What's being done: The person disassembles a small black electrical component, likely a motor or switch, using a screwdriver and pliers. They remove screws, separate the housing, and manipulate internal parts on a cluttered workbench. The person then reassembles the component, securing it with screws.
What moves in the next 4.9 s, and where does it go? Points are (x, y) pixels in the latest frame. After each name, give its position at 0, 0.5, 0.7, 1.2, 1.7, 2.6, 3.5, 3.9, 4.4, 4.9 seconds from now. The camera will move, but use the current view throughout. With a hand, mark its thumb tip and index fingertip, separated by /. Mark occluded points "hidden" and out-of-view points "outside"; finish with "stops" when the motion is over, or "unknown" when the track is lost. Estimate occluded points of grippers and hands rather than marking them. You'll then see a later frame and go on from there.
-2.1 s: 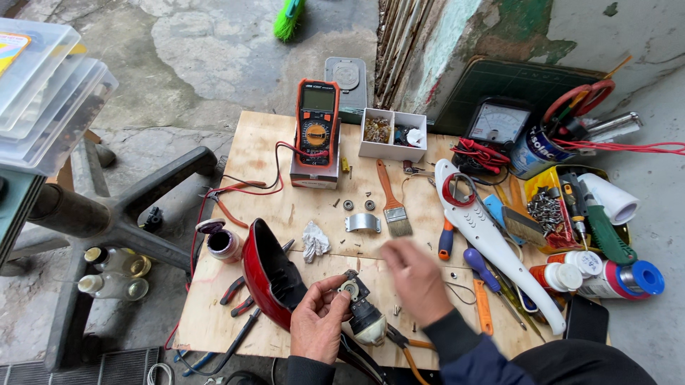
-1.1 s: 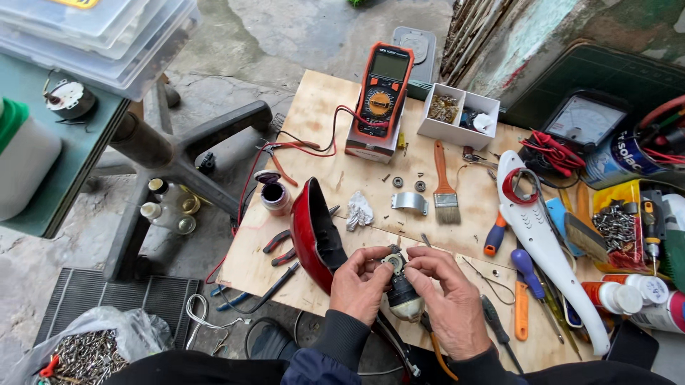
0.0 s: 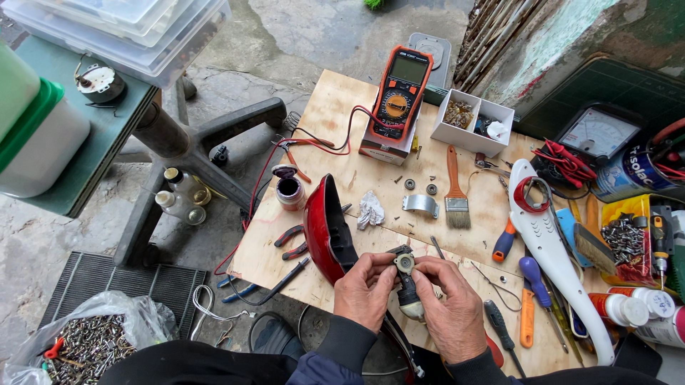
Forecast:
right hand: (417, 275)/(416, 275) (416, 276)/(415, 272) (413, 276)/(415, 273) (410, 281)/(414, 267) (413, 276)/(414, 274) (413, 275)/(414, 272) (411, 278)/(412, 264) (412, 274)/(417, 276) (493, 237)/(492, 232) (485, 238)/(483, 237)

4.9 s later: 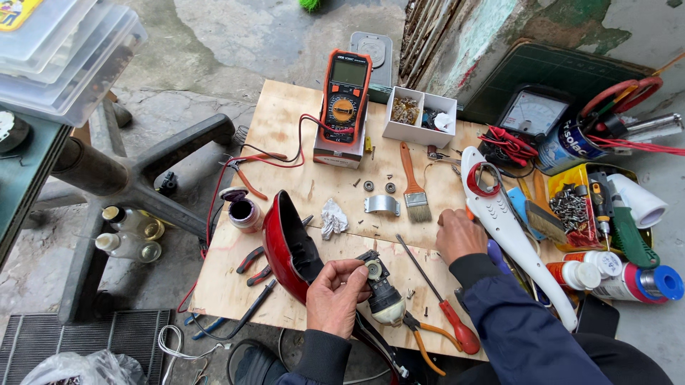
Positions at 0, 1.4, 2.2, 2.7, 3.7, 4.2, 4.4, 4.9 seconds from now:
left hand: (365, 268)/(363, 266) (370, 276)/(365, 265) (372, 280)/(367, 265) (372, 279)/(362, 264) (371, 278)/(358, 261) stops
right hand: (448, 228)/(445, 227) (367, 272)/(360, 265) (367, 270)/(374, 271) (363, 268)/(375, 273) (365, 264)/(374, 272) (364, 264)/(374, 273) (368, 268)/(367, 263) (369, 316)/(396, 274)

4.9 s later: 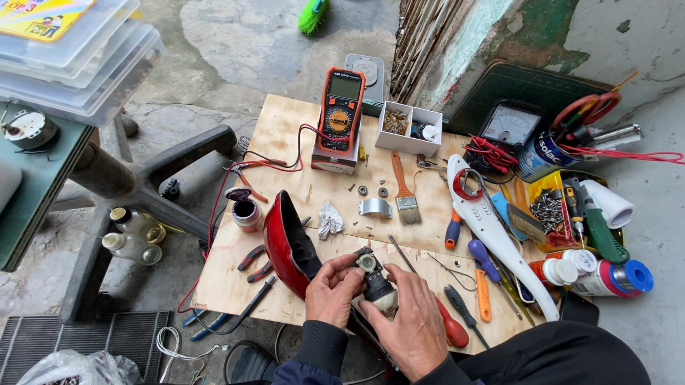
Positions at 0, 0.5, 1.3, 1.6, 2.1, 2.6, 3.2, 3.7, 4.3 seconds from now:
right hand: (363, 306)/(387, 266) (368, 306)/(384, 269) (363, 310)/(384, 270) (360, 311)/(383, 275) (363, 309)/(384, 274) (364, 308)/(384, 274) (364, 307)/(386, 274) (455, 262)/(457, 251) (474, 251)/(473, 248)

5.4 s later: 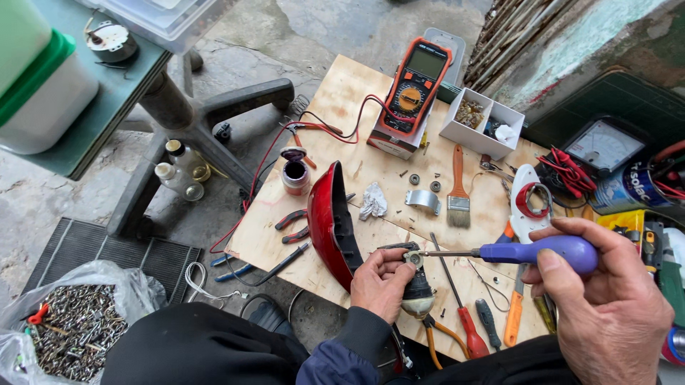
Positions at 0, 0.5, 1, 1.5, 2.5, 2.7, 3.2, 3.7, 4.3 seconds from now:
purple-handled screwdriver: (541, 253) (621, 268) (505, 264) (498, 261) (447, 258) (454, 261) (580, 276) (541, 265) (495, 271)
right hand: (547, 251)/(563, 223) (596, 280)/(636, 256) (495, 270)/(507, 245) (492, 265)/(505, 241) (459, 276)/(441, 264) (473, 277)/(456, 259) (566, 289)/(577, 261) (525, 267)/(537, 261) (491, 270)/(498, 261)

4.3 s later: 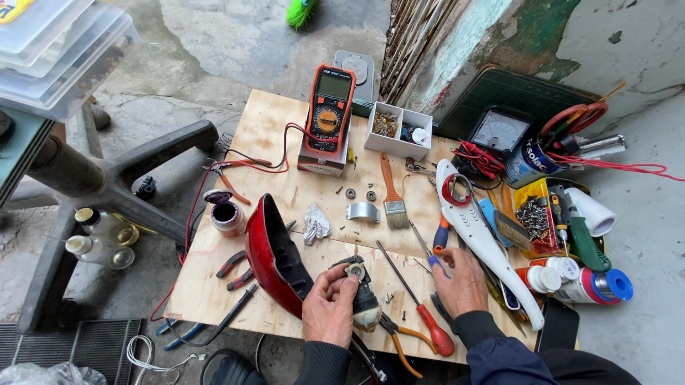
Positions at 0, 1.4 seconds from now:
blue and orange screwdriver: (441, 235) (532, 287)
right hand: (436, 265)/(440, 256) (533, 294)/(536, 271)

